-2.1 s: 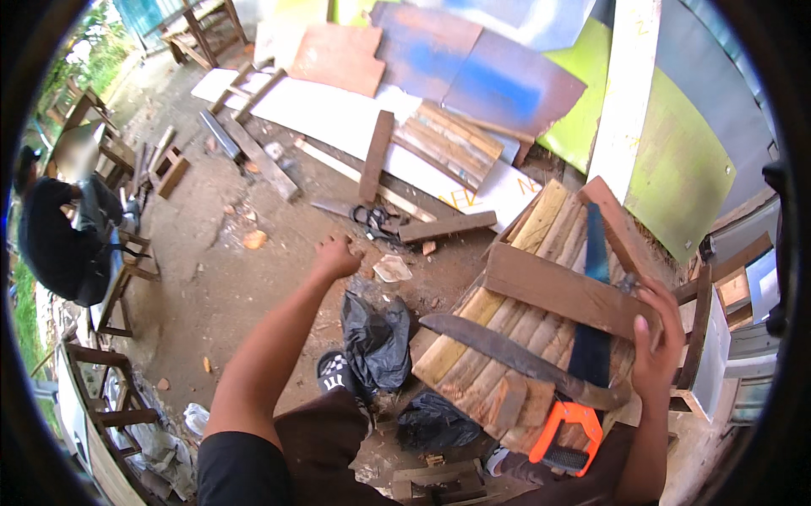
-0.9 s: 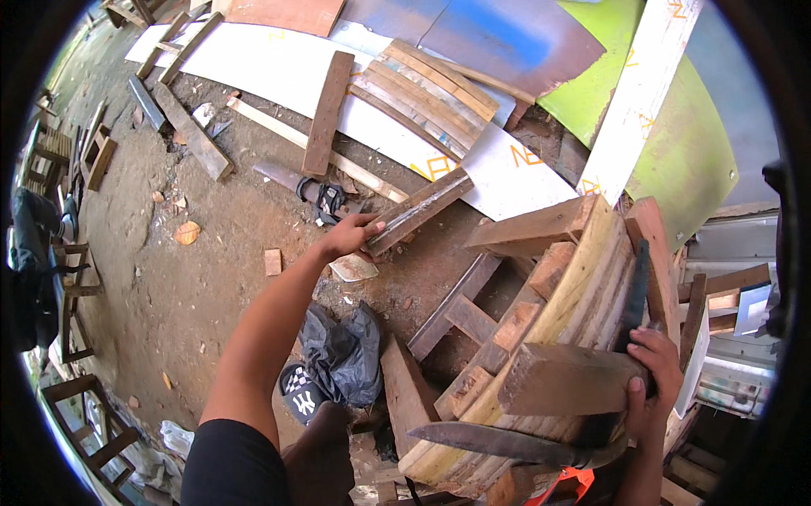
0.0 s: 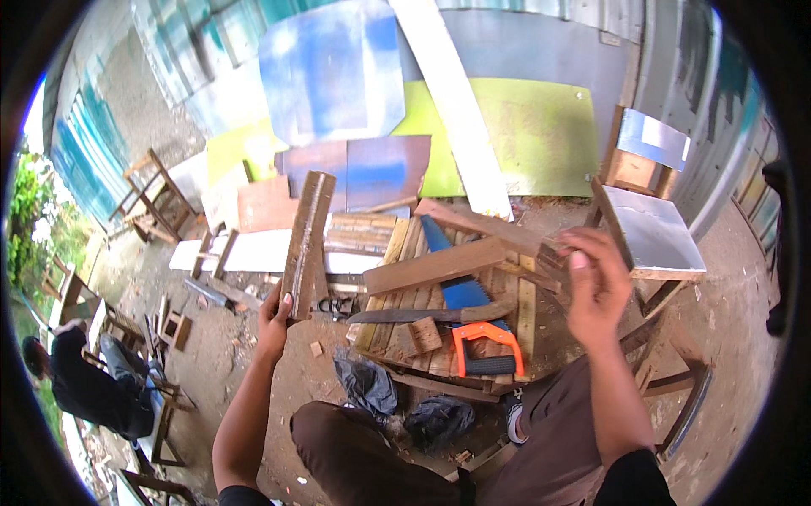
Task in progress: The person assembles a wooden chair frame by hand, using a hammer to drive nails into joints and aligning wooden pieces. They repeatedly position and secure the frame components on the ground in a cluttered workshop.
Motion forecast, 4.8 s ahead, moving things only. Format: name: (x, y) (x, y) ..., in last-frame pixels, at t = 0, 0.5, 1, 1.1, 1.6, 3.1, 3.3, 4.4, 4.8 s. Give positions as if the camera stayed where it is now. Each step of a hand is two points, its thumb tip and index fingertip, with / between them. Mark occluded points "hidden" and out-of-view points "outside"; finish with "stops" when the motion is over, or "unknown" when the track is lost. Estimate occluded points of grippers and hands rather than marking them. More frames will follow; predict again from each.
wooden beam with white paint stripe: (305, 245) (626, 276) (657, 454) (667, 464) (611, 434) (652, 420) (651, 421) (672, 438) (658, 416)
left hand: (289, 296)/(286, 284) (510, 341)/(506, 308) (655, 394)/(646, 365) (661, 384)/(652, 357) (674, 358)/(666, 341) (659, 377)/(657, 360) (659, 376)/(657, 360) (651, 357)/(643, 347) (631, 329)/(619, 335)
right hand: (574, 259)/(568, 240) (579, 361)/(639, 308) (610, 503)/(643, 465) outside/(652, 481) (652, 455)/(651, 449) (639, 438)/(638, 430) (640, 438)/(639, 430) (662, 440)/(666, 435) (654, 443)/(651, 438)

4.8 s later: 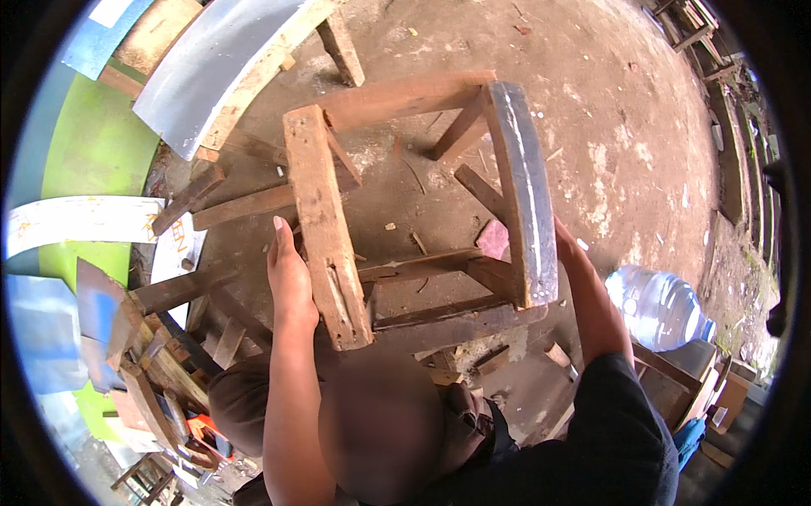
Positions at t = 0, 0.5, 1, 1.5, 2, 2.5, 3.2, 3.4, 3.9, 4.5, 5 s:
wooden beam with white paint stripe: (488, 196) (542, 163) (246, 266) (312, 234) (354, 230) stops
left hand: (274, 218)/(289, 217) (298, 315)/(303, 218) (205, 247)/(217, 245) (311, 228)/(297, 228) (350, 220)/(347, 220) (349, 218)/(346, 216) stops
right hand: (525, 220)/(516, 206) (528, 280)/(590, 228) (308, 321)/(270, 290) (374, 325)/(349, 289) (371, 334)/(354, 295) (374, 334)/(356, 295) (370, 333)/(354, 295) (370, 333)/(354, 295) (369, 333)/(355, 295) stops

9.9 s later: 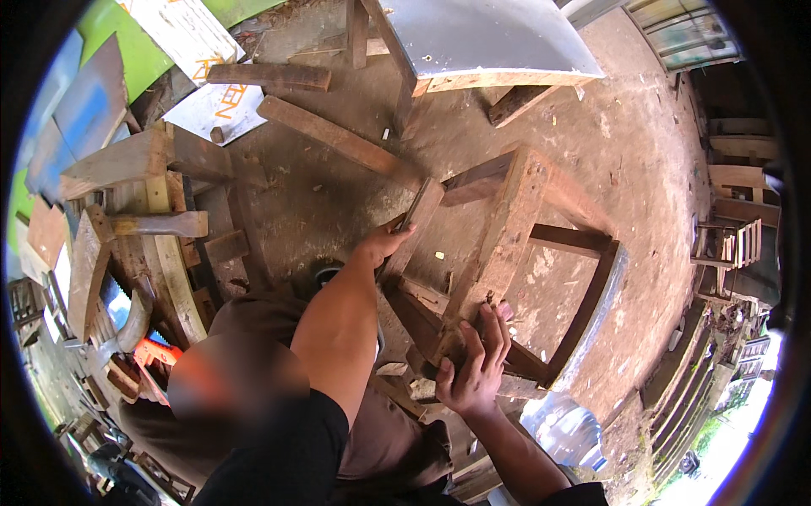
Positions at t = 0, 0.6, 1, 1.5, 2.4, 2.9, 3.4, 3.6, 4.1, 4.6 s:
wooden beam with white paint stripe: (413, 233) (396, 194) (392, 98) hidden (93, 400) (83, 389) (90, 419) (98, 424) (112, 417) (115, 419)
claw hammer with wooden handle: (153, 225) (153, 225) (153, 225) (163, 210) (180, 187) (182, 169) (157, 186) (156, 171) (101, 312) (131, 345)
left hand: (419, 225)/(408, 219) (408, 210)/(381, 198) (439, 130)/(363, 121) unknown
right hand: (445, 356)/(465, 321) (447, 345)/(466, 312) (456, 337)/(475, 308) (469, 321)/(487, 291) (164, 175)/(176, 138) (178, 187)/(187, 159) (177, 212)/(198, 182) (182, 203)/(211, 174) (117, 361)/(113, 333) (144, 367)/(111, 329)

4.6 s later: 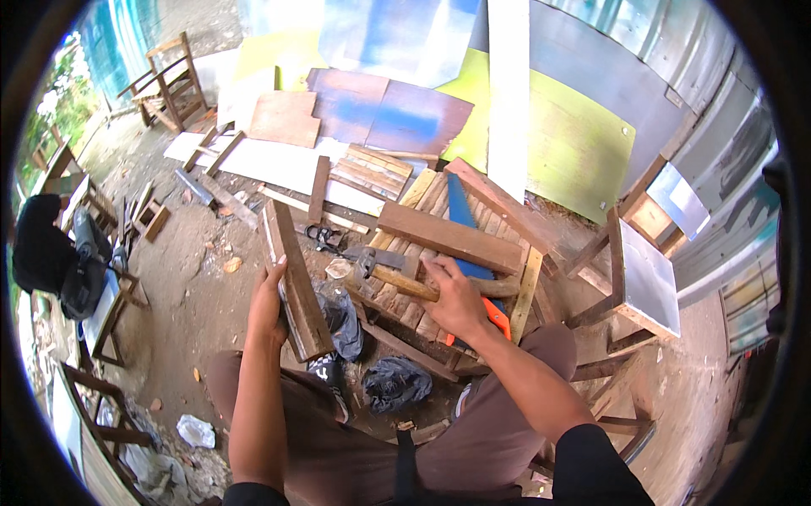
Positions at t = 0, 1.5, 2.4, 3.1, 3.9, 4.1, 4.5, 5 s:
wooden beam with white paint stripe: (295, 281) (392, 295) (392, 296) (383, 313) (382, 321) (385, 317) stops
claw hammer with wooden handle: (403, 281) (492, 230) (445, 312) (474, 303) (443, 325) (421, 339) (497, 340) (534, 338)
left hand: (284, 258)/(292, 258) (397, 318)/(388, 277) (389, 327)/(388, 275) (363, 343)/(375, 295) (373, 347)/(375, 301) stops
right hand: (420, 302)/(432, 261) (486, 258)/(478, 251) (451, 345)/(452, 310) (473, 339)/(481, 300) (452, 366)/(444, 330) (441, 366)/(430, 331) (463, 380)/(469, 334) (472, 380)/(476, 336)

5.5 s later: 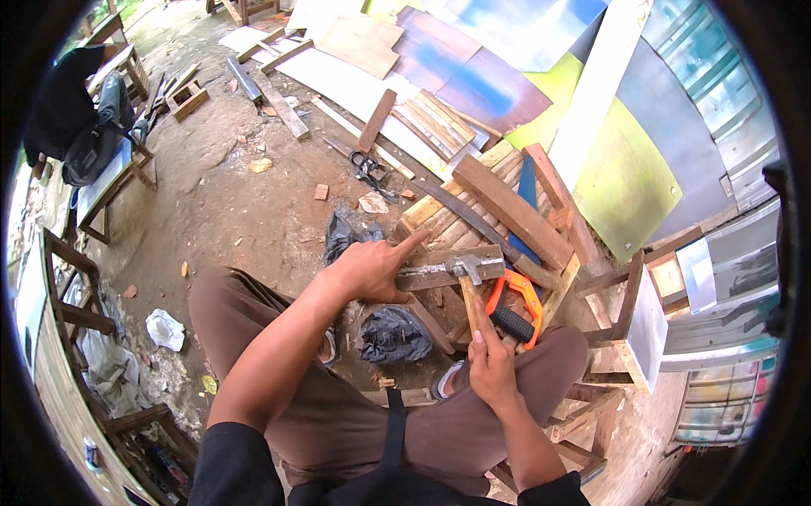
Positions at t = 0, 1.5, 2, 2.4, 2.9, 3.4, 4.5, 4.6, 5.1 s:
wooden beam with white paint stripe: (433, 269) (439, 262) (437, 261) (403, 208) (405, 188) (426, 176) (461, 202) (464, 205) (457, 227)
claw hammer with wooden handle: (471, 301) (512, 274) (461, 292) (571, 238) (518, 242) (514, 236) (550, 235) (558, 231) (544, 236)
left hand: (406, 297)/(423, 237) (409, 297)/(394, 265) (409, 300)/(389, 273) (390, 234)/(393, 220) (367, 194)/(423, 213) (424, 213)/(403, 173) (434, 234)/(428, 194) (434, 237)/(428, 196) (432, 258)/(415, 224)
right hand: (478, 336)/(478, 299) (505, 328)/(516, 284) (471, 328)/(471, 290) (560, 253)/(555, 231) (504, 272)/(508, 245) (499, 269)/(503, 243) (534, 258)/(532, 238) (544, 257)/(539, 237) (530, 256)/(548, 242)

